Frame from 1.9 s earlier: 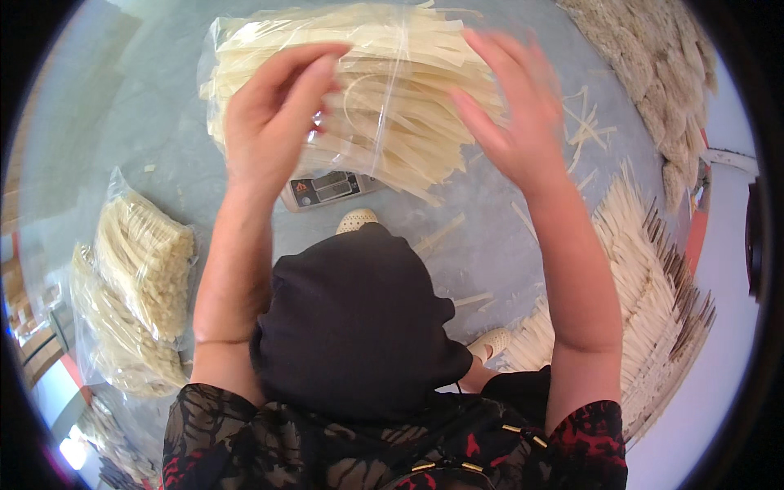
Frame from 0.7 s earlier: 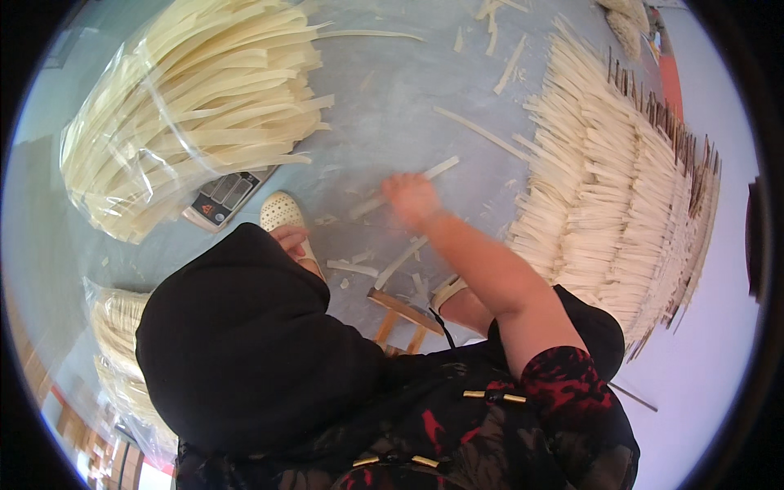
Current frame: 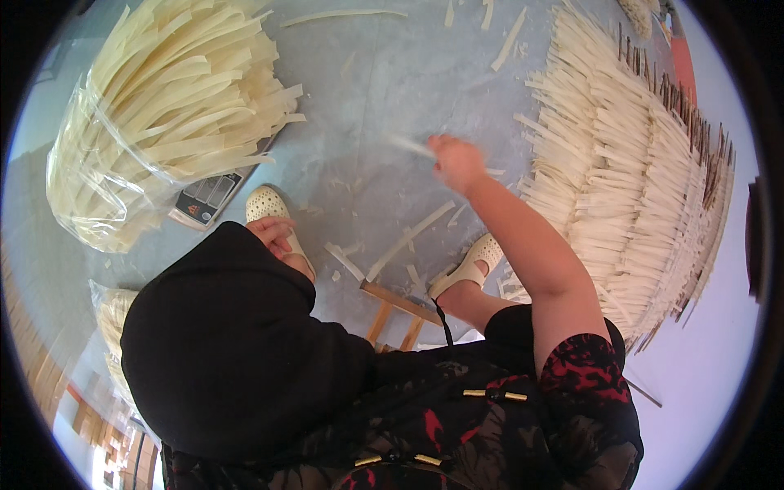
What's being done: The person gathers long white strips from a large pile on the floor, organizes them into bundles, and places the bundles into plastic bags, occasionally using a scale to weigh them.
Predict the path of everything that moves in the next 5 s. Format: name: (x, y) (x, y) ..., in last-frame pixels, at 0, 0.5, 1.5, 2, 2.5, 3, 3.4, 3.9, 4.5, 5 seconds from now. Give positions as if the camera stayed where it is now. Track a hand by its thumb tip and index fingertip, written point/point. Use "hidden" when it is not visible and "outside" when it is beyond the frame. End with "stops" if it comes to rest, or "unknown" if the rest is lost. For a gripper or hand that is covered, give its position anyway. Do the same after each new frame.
clear plastic bag of white strips: (165, 116) (165, 116) (135, 127) (127, 130) (114, 146) (261, 105) stops
few loose white strips: (443, 157) (405, 236) (205, 88) (133, 121) hidden hidden hidden hidden hidden hidden
left hand: (286, 224)/(293, 223) (292, 225)/(299, 214) (146, 140)/(121, 126) (145, 137)/(132, 116) (151, 141)/(135, 115) (163, 215)/(161, 199) (297, 271)/(296, 254) (292, 257)/(287, 235) (691, 254)/(688, 193) (632, 300)/(629, 280)
right hand: (444, 162)/(438, 149) (417, 236)/(412, 231) (274, 81)/(264, 68) (163, 108)/(158, 93) (216, 80)/(203, 66) (302, 98)/(267, 73) (612, 232)/(612, 217) (612, 312)/(613, 303) (491, 317)/(491, 309) (576, 329)/(572, 327)

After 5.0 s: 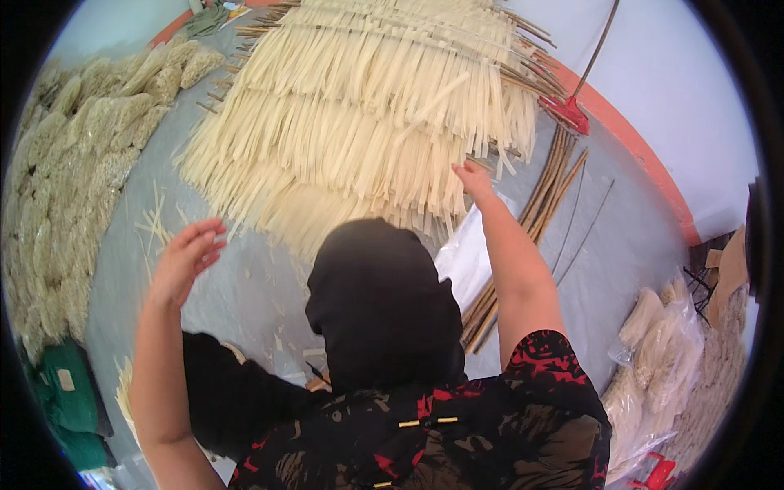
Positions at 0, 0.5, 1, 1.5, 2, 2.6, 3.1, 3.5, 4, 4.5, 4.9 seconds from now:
long bamboo stick: hidden (398, 53) (424, 74) (404, 84) (373, 79) (293, 130) (251, 212) (234, 213) (237, 224) (235, 233) (238, 242)
large batch of folded white strips: hidden (381, 86) (397, 115) (376, 131) (348, 136) (281, 180) (265, 230) (251, 235) (253, 247) (247, 253) (258, 253)
left hand: (210, 235)/(219, 225) (211, 287)/(215, 280) (237, 282)/(240, 276) (241, 285)/(245, 280) (243, 280)/(248, 275) (177, 183)/(154, 158) (171, 261)/(168, 253) (170, 271)/(168, 264) (204, 262)/(200, 256) (120, 324)/(125, 323) (130, 306)/(135, 302)
right hand: (451, 168)/(462, 166) (422, 108)/(433, 124) (387, 147)/(390, 153) (479, 133)/(490, 131) (450, 134)/(467, 138) (437, 159)/(444, 149) (349, 180)/(354, 164) (296, 188)/(303, 162) (291, 194)/(299, 170) (335, 185)/(340, 169) (366, 154)/(377, 141)

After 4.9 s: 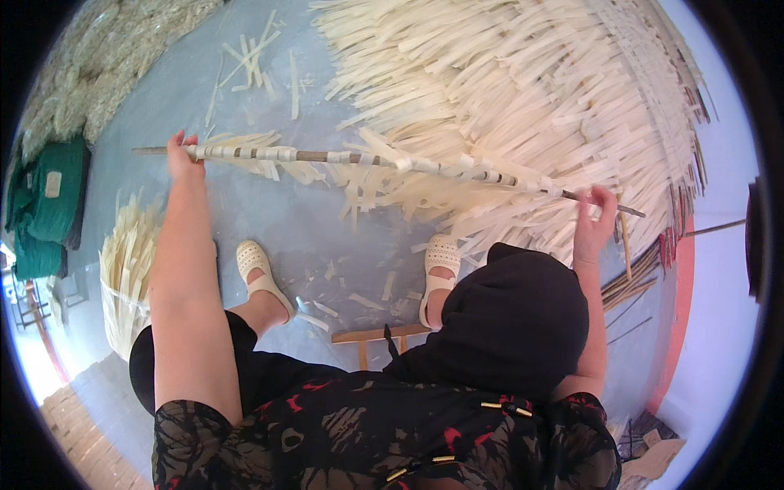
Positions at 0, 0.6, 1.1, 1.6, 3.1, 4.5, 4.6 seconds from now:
long bamboo stick: (386, 160) (406, 154) (393, 155) (385, 131) (428, 173) (470, 197) (474, 198)
large batch of folded white strips: (392, 181) (398, 176) (391, 174) (375, 165) (312, 181) stops
left hand: (174, 136)/(182, 133) (190, 137)/(208, 131) (213, 157)/(246, 137) (204, 115)/(236, 119) (413, 172)/(424, 165) (396, 172)/(403, 161) (396, 173)/(404, 162)
right hand: (577, 191)/(589, 186) (566, 165)/(555, 160) (570, 158)/(543, 139) (534, 160)/(508, 144) (511, 214)/(524, 213) (498, 221)/(508, 228) (503, 223)/(514, 227)

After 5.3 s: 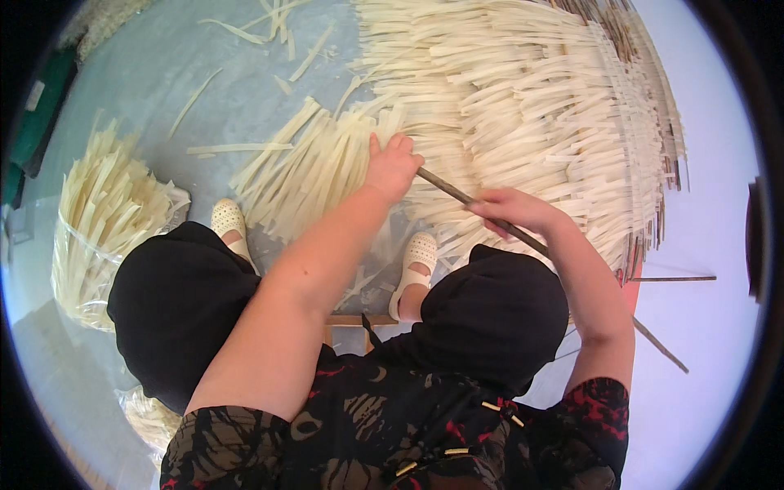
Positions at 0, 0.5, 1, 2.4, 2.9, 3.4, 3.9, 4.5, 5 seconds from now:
long bamboo stick: (517, 233) (529, 212) (585, 257) (556, 332) hidden hidden hidden hidden hidden
large batch of folded white strips: (318, 165) (310, 171) (323, 188) stops
small bundle of white strips: hidden hidden hidden hidden hidden hidden (273, 134) (279, 135) (247, 150)
left hand: (410, 172)/(416, 166) (387, 163)/(396, 152) (420, 131)/(421, 120) (42, 344)/(36, 307) unknown
right hand: (475, 208)/(476, 216) (466, 198)/(471, 207) (598, 279)/(597, 258) (510, 308)/(522, 301) (599, 114)/(564, 68) (303, 178)/(290, 164) (336, 189)/(324, 172) (366, 181)/(351, 165) (349, 204)/(334, 188)

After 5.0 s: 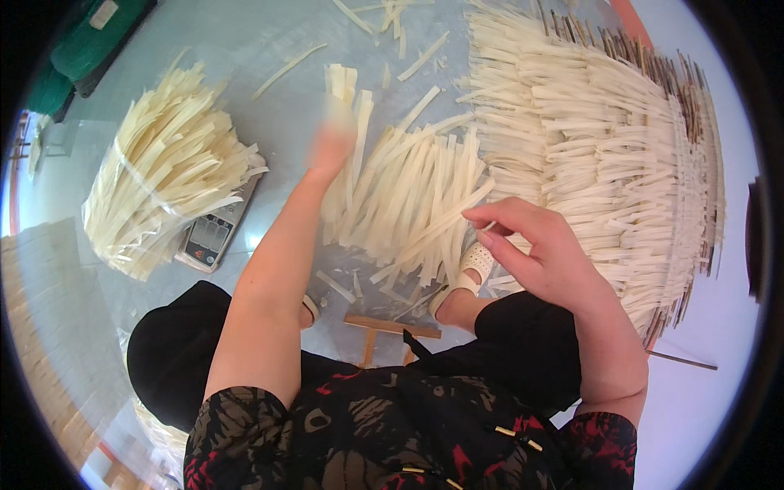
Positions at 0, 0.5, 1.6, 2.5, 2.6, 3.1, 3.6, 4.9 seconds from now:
clear plastic bag of white strips: (165, 169) (165, 169) (165, 169) (158, 183) (154, 185) (156, 187) (160, 182) (160, 182)
small bundle of white strips: (343, 135) (430, 193) (216, 185) (193, 152) (178, 155) (141, 181) hidden hidden
left hand: (353, 132)/(345, 131) (447, 174)/(437, 138) (202, 179)/(226, 152) (146, 207)/(147, 189) (137, 207)/(138, 190) (150, 202)/(148, 184) (125, 195)/(116, 176) (169, 182)/(147, 167)
right hand: (489, 237)/(476, 216) (481, 128)/(454, 122) (264, 244)/(247, 171) (213, 167)/(214, 141) (201, 164)/(196, 142) (162, 180)/(140, 163) (279, 101)/(290, 87) (438, 90)/(443, 81)

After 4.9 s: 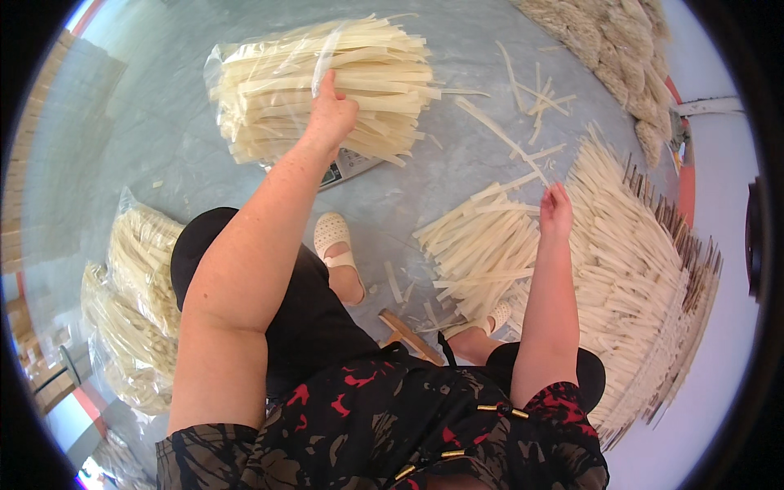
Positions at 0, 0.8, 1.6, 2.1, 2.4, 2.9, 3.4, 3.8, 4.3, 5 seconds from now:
clear plastic bag of white strips: (321, 92) (321, 92) (321, 92) (321, 92) (321, 92) (321, 92) (321, 92) (321, 92) (330, 83) (493, 201)
large batch of folded white strips: (484, 249) (484, 249) (484, 249) (484, 249) (484, 249) (484, 249) (498, 234) (507, 248) (513, 233) (513, 233)
single long white strip: (502, 138) (493, 215) (417, 234) (417, 234) (417, 234) (418, 247) (436, 222) hidden hidden hidden
left hand: (355, 105)/(331, 74) (441, 290)/(452, 275) (430, 303)/(440, 291) (428, 300)/(437, 290) (430, 304)/(444, 288) (429, 301)/(441, 284) (429, 297)/(442, 281) (403, 95)/(401, 63) (332, 60)/(322, 51) (493, 116)/(495, 111)
right hand: (553, 186)/(556, 181) (539, 234)/(540, 223) (384, 300)/(381, 293) (381, 294)/(377, 287) (378, 288)/(372, 281) (416, 260)/(412, 256) (430, 240)/(425, 228) (454, 261)/(459, 237) (431, 147)/(426, 155) (553, 224)/(534, 205)

